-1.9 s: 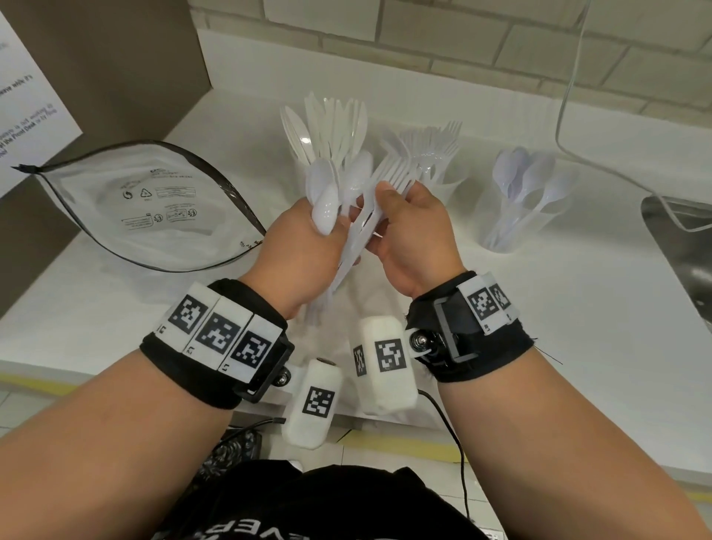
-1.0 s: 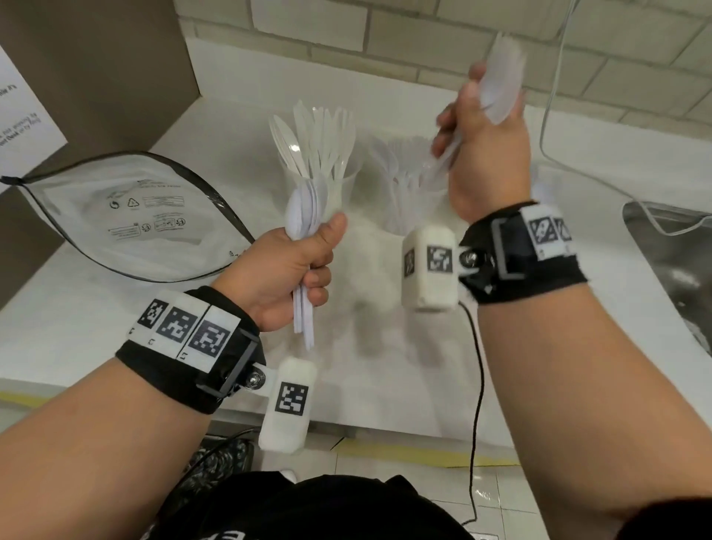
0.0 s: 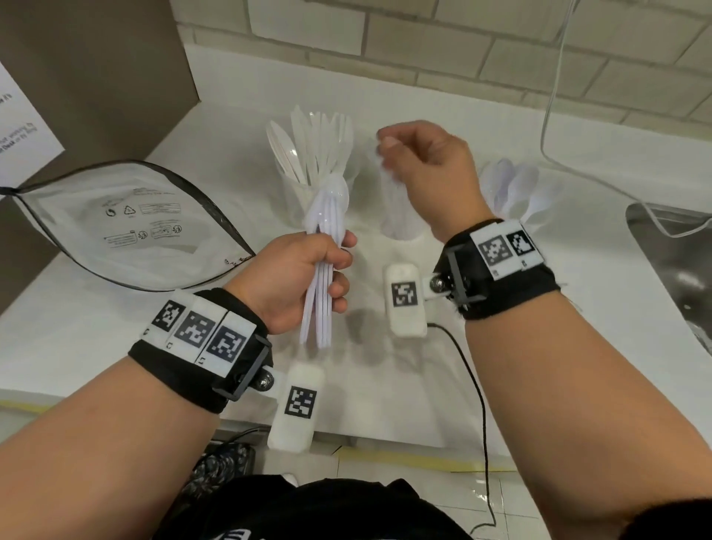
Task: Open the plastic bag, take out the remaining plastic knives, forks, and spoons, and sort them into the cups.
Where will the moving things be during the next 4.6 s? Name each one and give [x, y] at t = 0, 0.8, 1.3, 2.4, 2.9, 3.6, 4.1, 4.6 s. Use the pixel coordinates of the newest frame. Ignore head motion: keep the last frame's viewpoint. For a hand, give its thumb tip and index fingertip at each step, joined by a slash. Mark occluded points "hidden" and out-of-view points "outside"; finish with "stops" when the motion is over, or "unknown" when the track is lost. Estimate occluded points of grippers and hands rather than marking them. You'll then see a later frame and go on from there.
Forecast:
clear plastic zip bag with black rim: [131, 228] [131, 228] [131, 228] [131, 228] [142, 233] [159, 236] [160, 268] [156, 277]
bunch of white plastic spoons: [324, 254] [363, 261] [399, 245] [521, 170] [519, 165] [492, 192] stops
left hand: [345, 261]/[356, 247] [409, 269]/[407, 286] [408, 275]/[378, 292] [185, 333]/[186, 256] [190, 290]/[189, 267] [213, 288]/[226, 259] [179, 325]/[193, 299] [174, 347]/[225, 314]
right hand: [390, 140]/[382, 137] [352, 217]/[365, 212] [378, 212]/[403, 213] [529, 157]/[541, 146] [524, 147]/[535, 140] [385, 148]/[378, 142] [215, 292]/[202, 263] [200, 313]/[205, 268]

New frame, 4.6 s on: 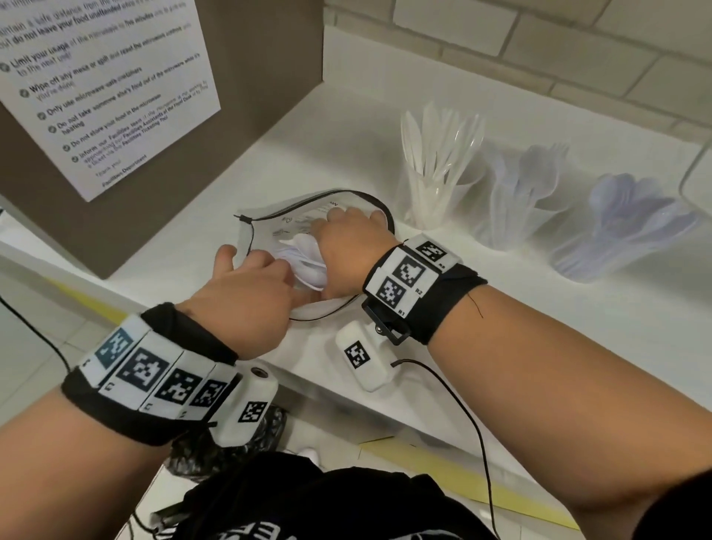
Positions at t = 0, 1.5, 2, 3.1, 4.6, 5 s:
clear plastic zip bag with black rim: [306, 239] [311, 236] [306, 233] [304, 254] [320, 148] [320, 148]
bunch of plastic cutlery, mostly spoons: [303, 259] [308, 246] [297, 241] [313, 207] [510, 136] [520, 143]
left hand: [284, 306]/[328, 286] [296, 287]/[308, 269] [299, 290]/[311, 269] [278, 260]/[284, 257] [450, 259]/[456, 227] [492, 246]/[476, 203]
right hand: [309, 280]/[317, 240] [323, 265]/[338, 258] [316, 261]/[330, 256] [327, 247]/[326, 246] [500, 119]/[507, 89] [494, 133]/[500, 102]

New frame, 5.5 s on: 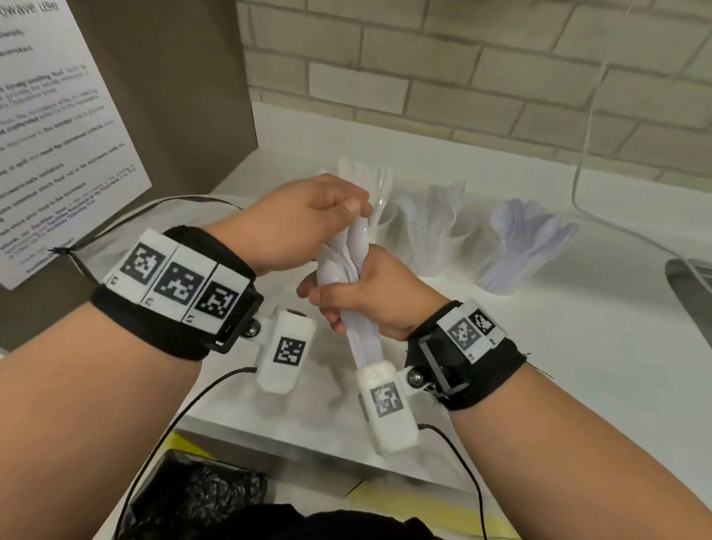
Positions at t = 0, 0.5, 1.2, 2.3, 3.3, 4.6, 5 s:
bunch of plastic cutlery, mostly spoons: [347, 267] [404, 138] [360, 185] [296, 234] [319, 259] [282, 263] [304, 244]
white plastic knife: hidden hidden [390, 139] [301, 201] [335, 213] [352, 199] hidden
left hand: [354, 198]/[375, 210] [306, 209]/[358, 253] [330, 208]/[368, 213] [327, 225]/[327, 239] [345, 263]/[360, 268] [312, 262]/[336, 250] [330, 243]/[340, 248]
right hand: [314, 293]/[313, 282] [357, 143]/[380, 95] [313, 213]/[320, 205] [332, 194]/[341, 179] [337, 173]/[338, 177] [362, 171]/[374, 156] [284, 223]/[316, 227]

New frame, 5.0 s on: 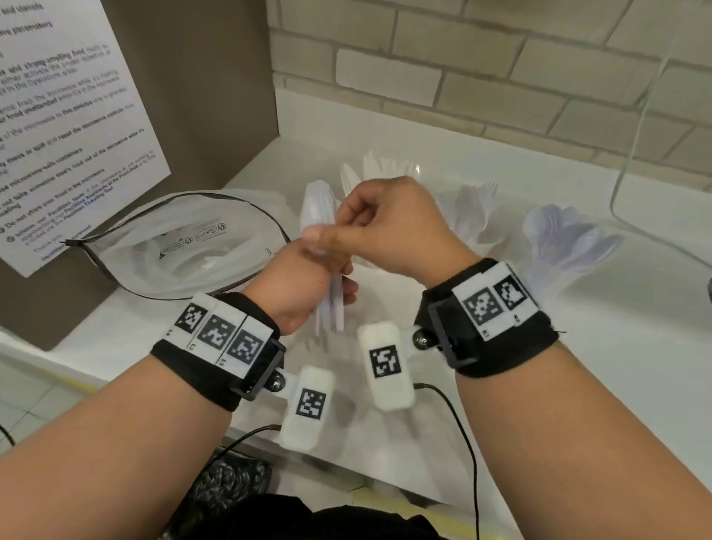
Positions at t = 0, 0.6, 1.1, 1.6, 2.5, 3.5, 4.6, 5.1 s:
bunch of plastic cutlery, mostly spoons: [325, 245] [338, 257] [342, 258] [353, 258] [365, 272] [363, 270] [380, 278] [405, 287]
few white plastic forks: hidden [375, 212] [371, 197] [378, 189] [482, 123] [506, 176] [471, 218] [471, 218]
left hand: [352, 245]/[363, 251] [377, 251]/[368, 266] [369, 262]/[366, 279] [376, 274]/[371, 287] [383, 276]/[382, 288] [384, 267]/[385, 279] [400, 268]/[408, 287] [420, 272]/[439, 292]
right hand: [307, 224]/[340, 229] [397, 163]/[374, 182] [359, 213]/[343, 202] [364, 193]/[354, 194] [533, 59]/[534, 42] [492, 162]/[507, 139] [480, 178]/[480, 160] [441, 236]/[421, 230]

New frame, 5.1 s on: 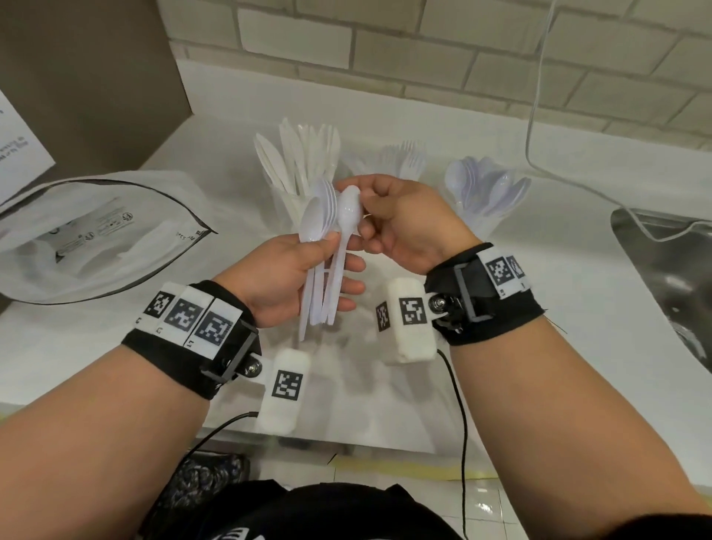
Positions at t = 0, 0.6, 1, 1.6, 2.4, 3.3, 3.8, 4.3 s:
clear plastic zip bag with black rim: [95, 237] [95, 237] [95, 237] [95, 237] [94, 242] [173, 288] [189, 275] [159, 281]
bunch of plastic cutlery, mostly spoons: [326, 251] [333, 253] [337, 254] [370, 242] [468, 196] stops
bunch of plastic knives and forks: hidden hidden hidden hidden hidden [206, 295] [196, 298] [180, 228]
left hand: [342, 235]/[364, 252] [365, 229]/[372, 264] [380, 273]/[371, 277] [394, 279]/[367, 287] [143, 311]/[121, 270] [217, 397]/[230, 338] [132, 334]/[131, 286] [133, 312]/[115, 289]
right hand: [360, 196]/[339, 192] [346, 195]/[325, 203] [331, 226]/[323, 214] [375, 206]/[374, 206] [459, 164]/[470, 148] [230, 314]/[220, 280] [222, 299]/[217, 288] [177, 280]/[174, 276]

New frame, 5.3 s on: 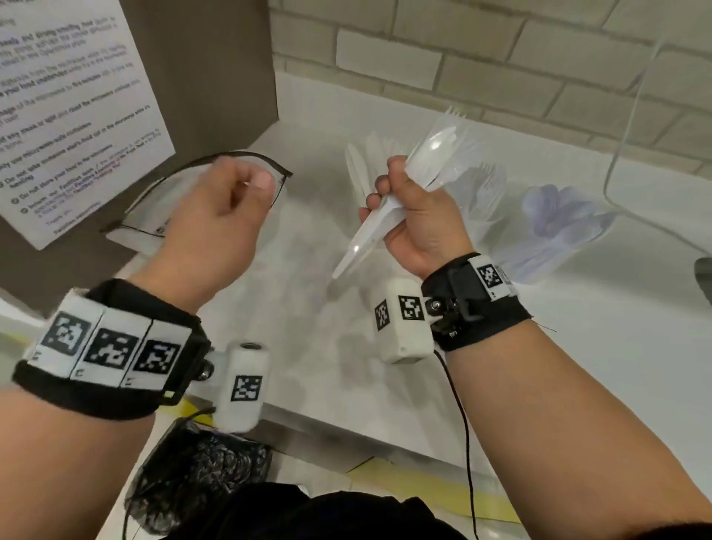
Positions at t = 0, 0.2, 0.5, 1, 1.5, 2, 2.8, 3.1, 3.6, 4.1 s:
clear plastic zip bag with black rim: [178, 203] [200, 208] stops
bunch of plastic knives and forks: [406, 189] [421, 150] [395, 180] [399, 189] [331, 209] [336, 246] [345, 252] [341, 247] [332, 248] [345, 249]
few white plastic knives: hidden hidden hidden hidden hidden hidden [386, 184] [402, 185] [463, 152] [396, 191]
left hand: [255, 174]/[260, 190] [307, 194]/[352, 235] [350, 213]/[391, 223] [344, 184]/[393, 209] [368, 207]/[377, 222] [379, 250]/[387, 244] [383, 246]/[394, 253] [378, 218]/[389, 242] [364, 225]/[369, 248] [383, 248]/[375, 252]
right hand: [388, 167]/[390, 172] [388, 136]/[392, 140] [348, 191]/[361, 173] [352, 211]/[360, 212] [316, 290]/[320, 281] [353, 201]/[349, 204] [379, 181]/[375, 202] [405, 168]/[392, 179] [454, 139]/[434, 148] [356, 209]/[366, 220]

